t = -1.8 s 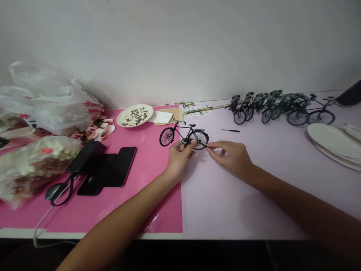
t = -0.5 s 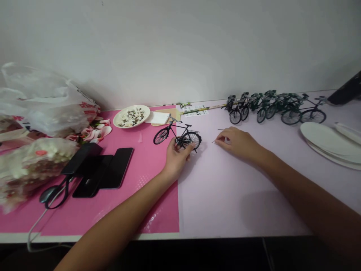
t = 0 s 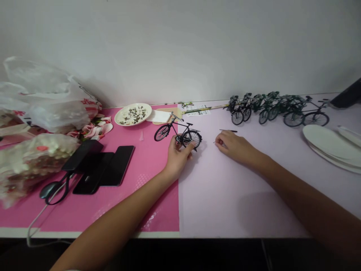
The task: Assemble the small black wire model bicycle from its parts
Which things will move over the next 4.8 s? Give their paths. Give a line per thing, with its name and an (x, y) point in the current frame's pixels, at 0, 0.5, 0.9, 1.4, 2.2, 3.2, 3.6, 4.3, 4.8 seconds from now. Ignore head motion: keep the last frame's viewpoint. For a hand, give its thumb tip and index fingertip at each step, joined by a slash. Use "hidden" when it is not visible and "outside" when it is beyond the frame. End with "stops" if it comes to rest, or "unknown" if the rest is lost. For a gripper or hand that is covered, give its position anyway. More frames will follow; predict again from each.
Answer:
right hand: (217, 144)/(218, 145) (214, 138)/(212, 140) (205, 144)/(203, 144) (209, 140)/(207, 140) (205, 144)/(204, 142) (205, 145)/(205, 143) (206, 146)/(207, 144) (206, 146)/(207, 145) (203, 155)/(198, 152)

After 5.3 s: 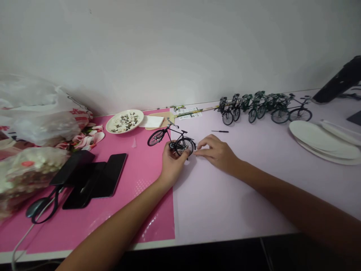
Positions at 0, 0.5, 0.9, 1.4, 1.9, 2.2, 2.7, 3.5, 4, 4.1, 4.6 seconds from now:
small black model bicycle: (172, 140) (179, 140) (179, 141) (176, 141) (175, 140) (176, 142) (177, 141) stops
left hand: (189, 149)/(179, 144) (197, 152)/(187, 147) (196, 151)/(188, 147) (195, 149)/(186, 145) (191, 148)/(185, 145) (191, 149)/(186, 145) (192, 149)/(186, 144) (193, 149)/(186, 145) (194, 149)/(187, 145) stops
right hand: (199, 152)/(193, 157) (201, 150)/(196, 153) (199, 150)/(196, 153) (206, 141)/(202, 142) (216, 139)/(216, 141) (215, 140)/(215, 143) (222, 142)/(217, 145) (221, 140)/(221, 144) (217, 140)/(220, 144) (213, 139)/(214, 142) (198, 152)/(197, 153)

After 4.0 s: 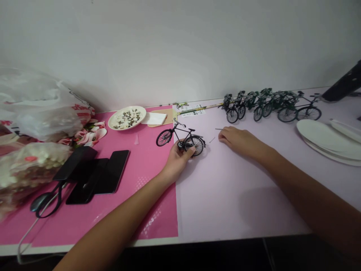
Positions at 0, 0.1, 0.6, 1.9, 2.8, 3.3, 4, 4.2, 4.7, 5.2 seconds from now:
right hand: (221, 138)/(223, 142) (217, 137)/(218, 140) (202, 150)/(201, 151) (202, 149)/(201, 152) (200, 150)/(200, 152) stops

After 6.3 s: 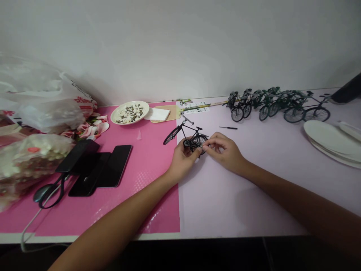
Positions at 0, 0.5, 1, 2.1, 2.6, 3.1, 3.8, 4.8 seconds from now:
small black-handled screwdriver: (229, 128) (229, 128) (229, 127) (209, 143) (208, 144) (209, 147) (206, 147) (205, 147)
left hand: (205, 148)/(195, 140) (205, 147)/(197, 142) (204, 146)/(195, 142) (198, 142)/(192, 141) (197, 143)/(191, 140) (196, 145)/(190, 138) (195, 145)/(189, 137) (196, 143)/(187, 136)
right hand: (204, 147)/(203, 148) (204, 147)/(203, 148) (224, 128)/(223, 129) (211, 144)/(204, 145) (212, 147)/(203, 147) (207, 149)/(208, 149) (205, 149)/(205, 150) (203, 149)/(206, 153)

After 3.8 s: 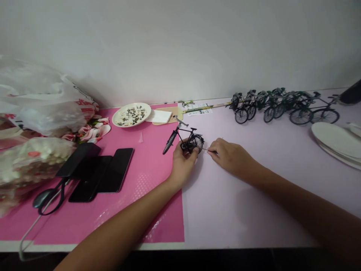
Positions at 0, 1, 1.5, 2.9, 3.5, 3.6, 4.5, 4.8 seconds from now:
small black model bicycle: (183, 139) (183, 139) hidden (181, 142) (181, 138) (184, 137) (195, 131) (197, 136)
small black-handled screwdriver: (210, 151) (209, 151) (210, 148) (208, 151) (224, 137) (233, 129) (235, 132) (232, 139)
right hand: (209, 152)/(209, 153) (207, 153)/(210, 156) (208, 144)/(212, 161) (206, 153)/(209, 158) (218, 138)/(218, 146) (222, 132)/(225, 141) (213, 143)/(233, 139) (211, 145)/(233, 147)

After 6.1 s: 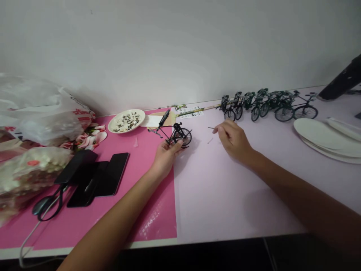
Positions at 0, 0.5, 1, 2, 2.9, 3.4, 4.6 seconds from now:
small black model bicycle: (171, 132) (195, 149) (196, 149) (197, 150) (195, 151) (196, 150) (193, 149)
small black-handled screwdriver: (217, 129) (211, 137) (212, 140) (211, 141) (209, 141) (208, 139) (204, 145)
left hand: (183, 139)/(181, 138) (203, 160)/(202, 159) (204, 161)/(202, 161) (206, 164)/(201, 164) (204, 161)/(202, 162) (204, 161)/(202, 162) (203, 158)/(202, 157)
right hand: (220, 127)/(216, 136) (209, 139)/(210, 139) (211, 141)/(210, 143) (206, 142)/(211, 145) (209, 139)/(203, 142) (206, 139)/(204, 131) (204, 147)/(202, 148)

